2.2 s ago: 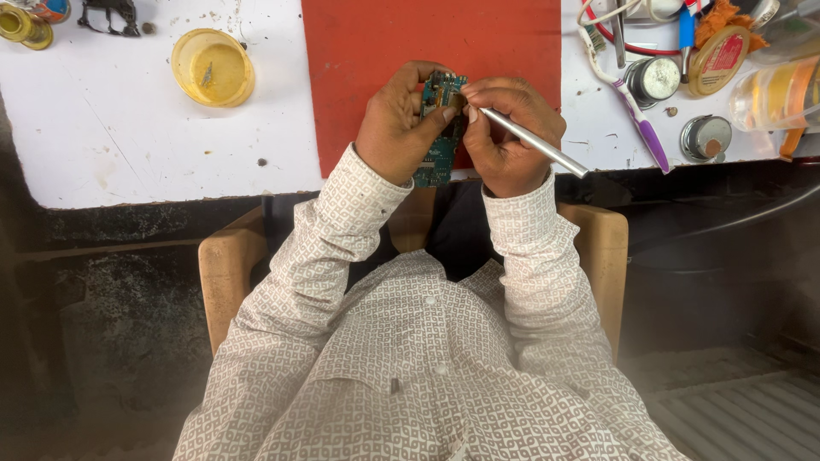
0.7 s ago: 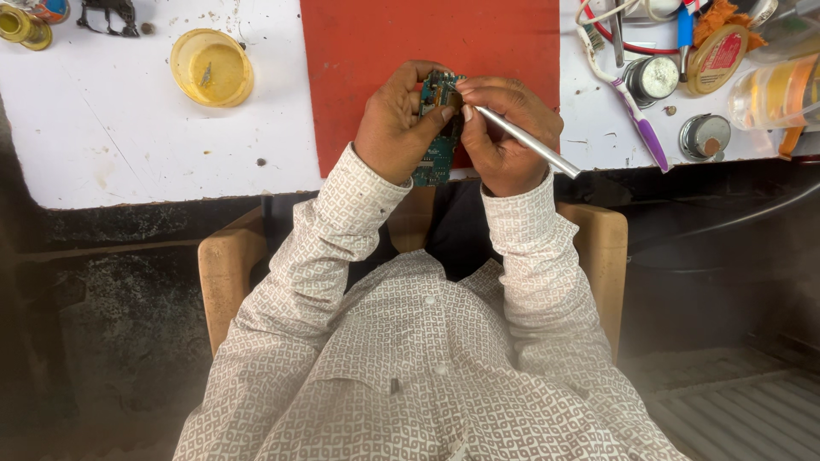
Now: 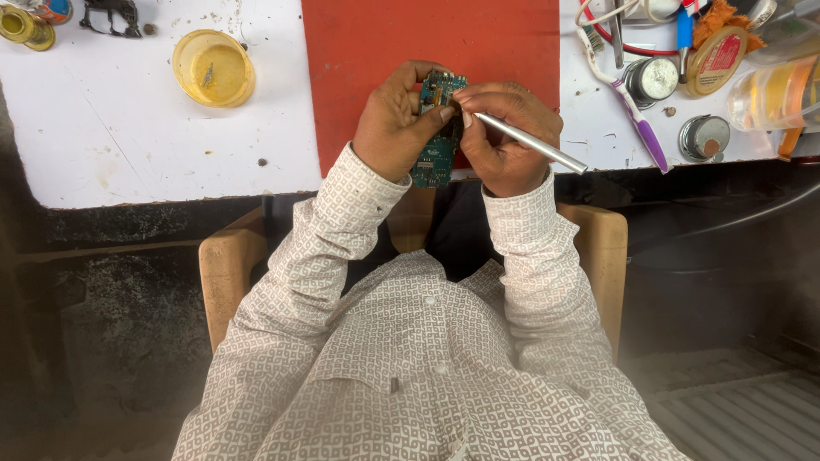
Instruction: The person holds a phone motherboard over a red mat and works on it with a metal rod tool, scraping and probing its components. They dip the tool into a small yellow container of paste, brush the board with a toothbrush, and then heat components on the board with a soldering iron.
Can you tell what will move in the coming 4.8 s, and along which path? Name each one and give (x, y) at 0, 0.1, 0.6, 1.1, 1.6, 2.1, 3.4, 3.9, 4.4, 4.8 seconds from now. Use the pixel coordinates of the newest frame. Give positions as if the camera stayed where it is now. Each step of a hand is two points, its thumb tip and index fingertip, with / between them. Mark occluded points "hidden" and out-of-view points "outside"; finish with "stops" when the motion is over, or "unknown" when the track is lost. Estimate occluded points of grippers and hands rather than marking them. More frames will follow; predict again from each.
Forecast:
green phone motherboard: (438, 128) (438, 129) (433, 117) (426, 107) (435, 118) (435, 116) (433, 114) stops
silver metal craft knife: (519, 134) (519, 136) (518, 130) (494, 35) (452, 60) stops
purple and white toothbrush: (627, 99) (627, 99) (627, 99) (627, 99) (614, 110) (531, 136) (467, 111) (451, 123) (593, 100) (587, 98)
left hand: (452, 108)/(448, 78) (450, 110)/(448, 79) (437, 94)/(424, 60) (423, 92)/(414, 49) (432, 109)/(427, 61) (434, 107)/(432, 58) (431, 105)/(431, 58) (430, 104)/(434, 62) (433, 102)/(435, 58) (434, 99)/(432, 50)
right hand: (469, 107)/(468, 101) (469, 107)/(468, 101) (478, 105)/(484, 97) (489, 47)/(522, 52) (612, 132)/(638, 107) (538, 152)/(546, 125) (504, 120)/(485, 94) (489, 127)/(474, 102) (606, 117)/(612, 92) (575, 90)/(597, 72)

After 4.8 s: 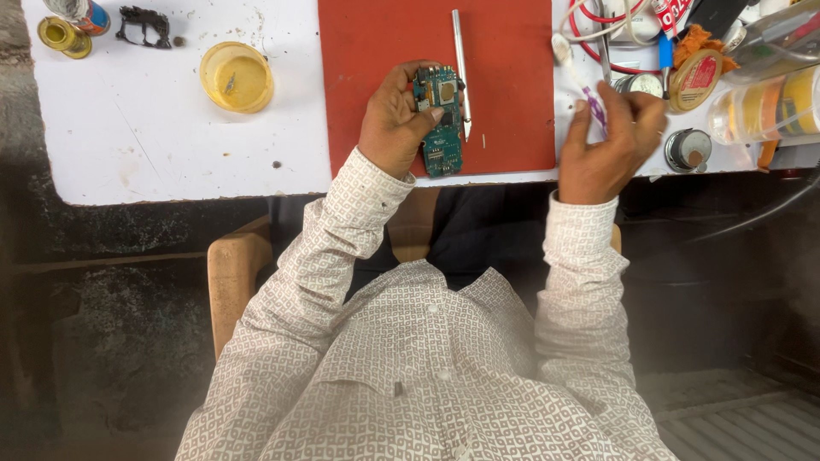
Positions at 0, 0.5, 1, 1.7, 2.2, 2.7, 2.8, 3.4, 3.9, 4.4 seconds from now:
silver metal craft knife: (461, 76) (487, 73) (547, 74) (614, 163) (522, 149) (514, 145) (513, 144) (508, 142) stops
purple and white toothbrush: (589, 97) (653, 87) stops
left hand: (438, 111)/(437, 65) (436, 103)/(431, 63) (438, 107)/(437, 62) (446, 110)/(441, 59) (450, 111)/(443, 50) stops
right hand: (573, 104)/(594, 87) (492, 105)/(493, 72) (537, 95)/(530, 72) (562, 147)/(573, 138) (477, 120)/(487, 105) (469, 112)/(478, 99) (468, 110)/(477, 98) (464, 109)/(472, 98) stops

